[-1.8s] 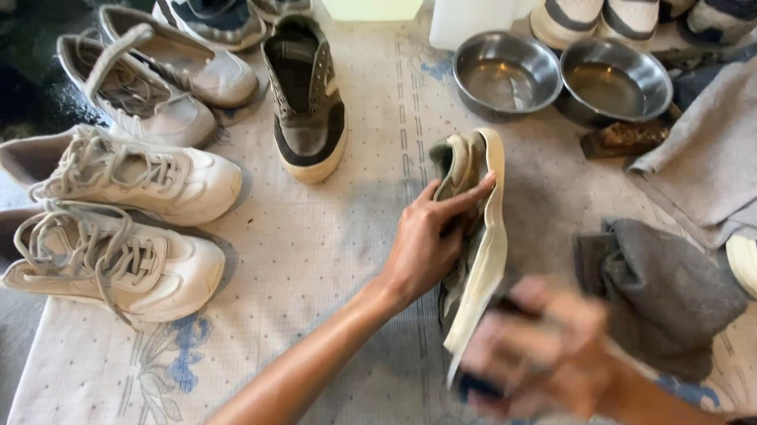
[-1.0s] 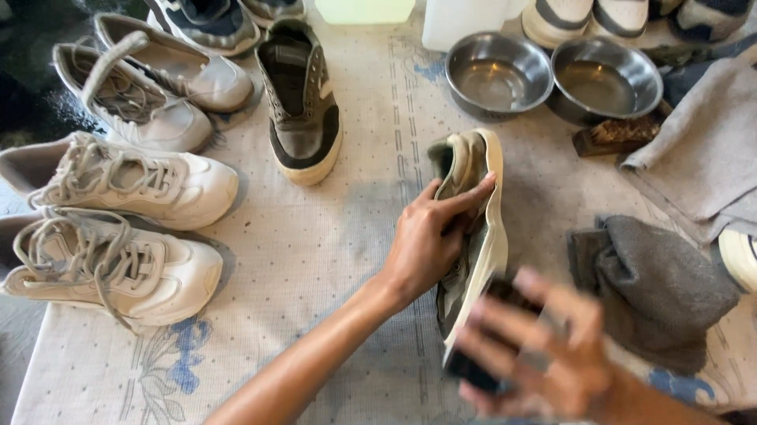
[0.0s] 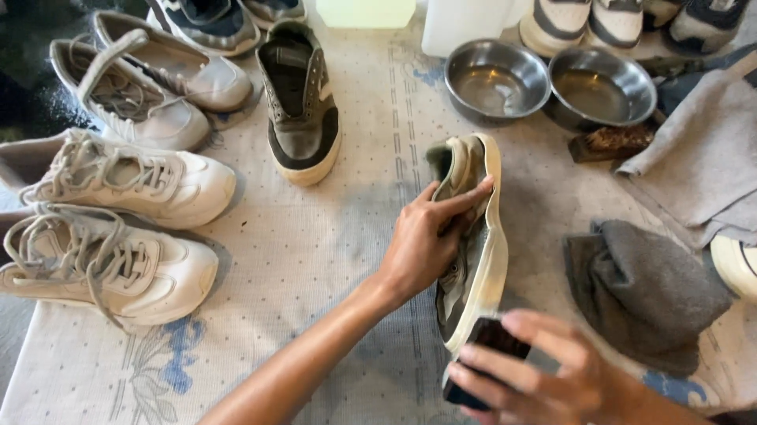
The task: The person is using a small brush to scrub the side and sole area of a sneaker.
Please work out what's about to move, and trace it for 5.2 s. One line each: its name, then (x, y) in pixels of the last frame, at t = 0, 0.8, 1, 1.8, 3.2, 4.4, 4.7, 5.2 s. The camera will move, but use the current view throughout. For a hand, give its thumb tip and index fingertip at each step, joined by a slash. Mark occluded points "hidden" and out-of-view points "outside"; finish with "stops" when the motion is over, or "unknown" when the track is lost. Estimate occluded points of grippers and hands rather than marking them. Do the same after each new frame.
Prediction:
black scrub brush: (486, 364) (509, 312) (509, 259) (504, 304) (510, 244) (506, 269) (506, 260) (519, 267)
right hand: (474, 395)/(458, 361) (489, 364)/(487, 307) (490, 318)/(490, 249) (497, 372)/(483, 303) (497, 301)/(490, 228) (496, 326)/(488, 253) (498, 318)/(487, 251) (514, 326)/(493, 252)

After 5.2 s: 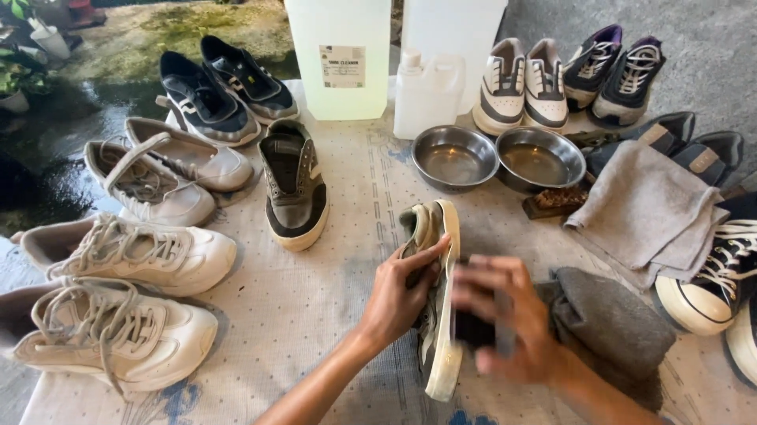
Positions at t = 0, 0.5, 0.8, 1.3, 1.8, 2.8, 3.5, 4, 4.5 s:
black scrub brush: (475, 307) (462, 355) (463, 353) (467, 287) (462, 345) (464, 328) (464, 274) (463, 312) (468, 305)
right hand: (477, 360)/(454, 296) (489, 423)/(441, 353) (481, 422)/(446, 349) (464, 330)/(457, 272) (466, 412)/(446, 343) (464, 393)/(451, 322) (464, 315)/(454, 258) (461, 362)/(453, 304) (465, 356)/(456, 293)

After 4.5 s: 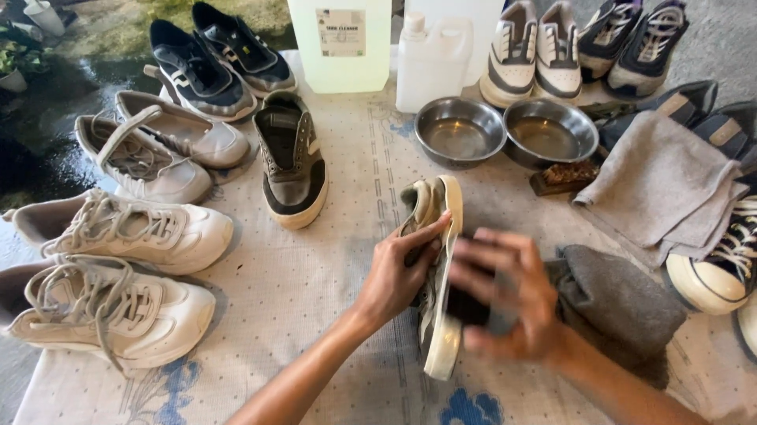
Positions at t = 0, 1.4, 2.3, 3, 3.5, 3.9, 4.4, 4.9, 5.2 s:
black scrub brush: (471, 283) (483, 254) (475, 300) (478, 263) (473, 290) (461, 356) (481, 324) (484, 322) (463, 376)
right hand: (466, 336)/(458, 271) (477, 291)/(472, 237) (481, 358)/(462, 290) (475, 305)/(465, 246) (467, 341)/(461, 273) (457, 417)/(442, 358) (465, 382)/(459, 317) (478, 388)/(467, 313) outside/(433, 383)

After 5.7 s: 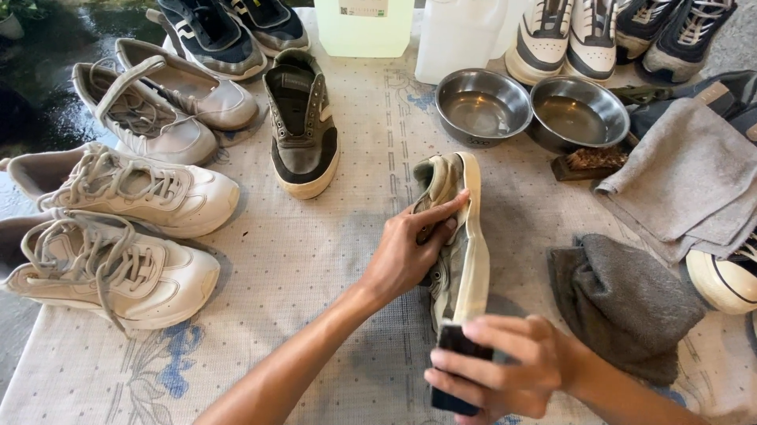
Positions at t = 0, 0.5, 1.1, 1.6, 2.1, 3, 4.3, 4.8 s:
black scrub brush: (461, 368) (491, 331) (451, 361) (497, 264) (494, 301) (494, 277) (503, 281) (503, 261)
left hand: (454, 226)/(464, 193) (451, 225)/(464, 192) (453, 226)/(470, 194) (457, 227)/(472, 196) (454, 230)/(467, 199) (462, 226)/(475, 198) (461, 238)/(478, 202) (476, 242)/(488, 203)
right hand: (455, 424)/(431, 376) (470, 377)/(475, 339) (440, 419)/(422, 356) (492, 307)/(477, 248) (487, 355)/(474, 294) (489, 339)/(466, 258) (519, 326)/(472, 257) (497, 305)/(471, 234)

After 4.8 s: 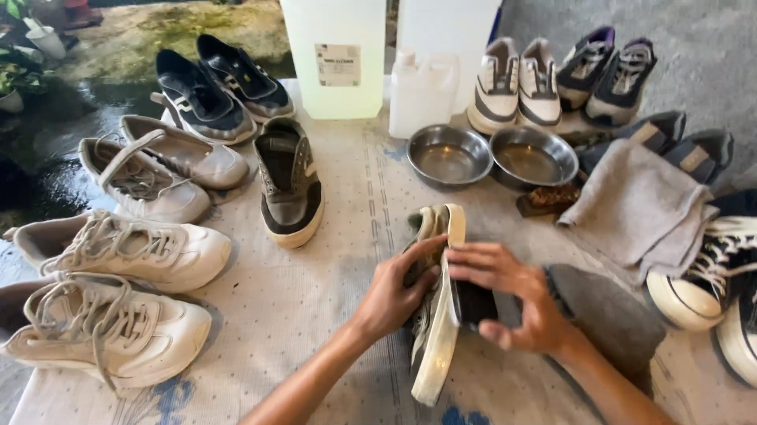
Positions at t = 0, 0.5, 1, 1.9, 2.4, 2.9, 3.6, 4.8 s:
black scrub brush: (473, 293) (470, 266) (472, 263) (468, 260) (463, 288) (465, 284) (460, 320) (448, 358)
left hand: (449, 276)/(457, 241) (444, 272)/(453, 235) (448, 275)/(455, 237) (439, 275)/(447, 239) (435, 272)/(443, 234) (432, 273)/(441, 235) (433, 273)/(442, 236) (438, 273)/(449, 236)
right hand: (470, 334)/(443, 270) (460, 299)/(456, 250) (454, 293)/(457, 247) (458, 304)/(450, 252) (461, 337)/(446, 285) (455, 324)/(454, 274) (450, 379)/(444, 318) (431, 416)/(423, 361)

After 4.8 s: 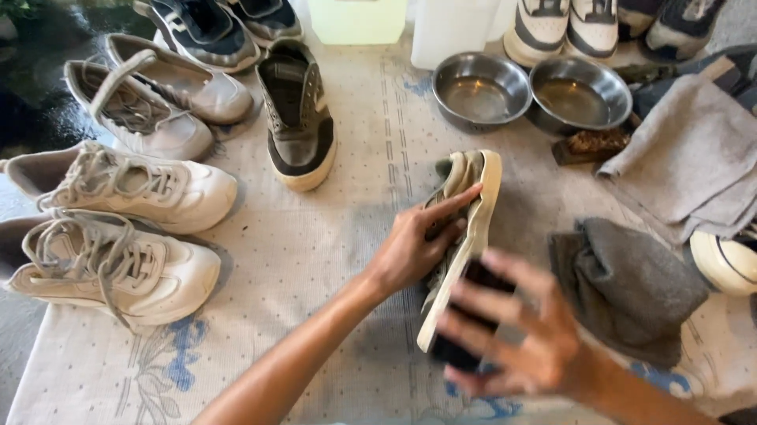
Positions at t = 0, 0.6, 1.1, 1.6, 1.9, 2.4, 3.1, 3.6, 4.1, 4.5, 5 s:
black scrub brush: (471, 316) (444, 351) (438, 357) (474, 329) (471, 332) (495, 190) (484, 210) (487, 206) (493, 215) (496, 218) (472, 284)
left hand: (462, 225)/(478, 185) (461, 225)/(477, 185) (467, 224)/(484, 186) (466, 225)/(482, 185) (463, 223)/(477, 182) (457, 226)/(447, 156) (434, 197)/(439, 159) unknown
right hand: (448, 371)/(444, 319) (429, 389)/(416, 345) (447, 350)/(419, 340) (446, 379)/(445, 329) (463, 381)/(455, 316) (483, 239)/(476, 189) (478, 251)/(455, 200) (482, 247)/(460, 199) (492, 245)/(471, 202) (490, 259)/(473, 203) (468, 332)/(461, 266)

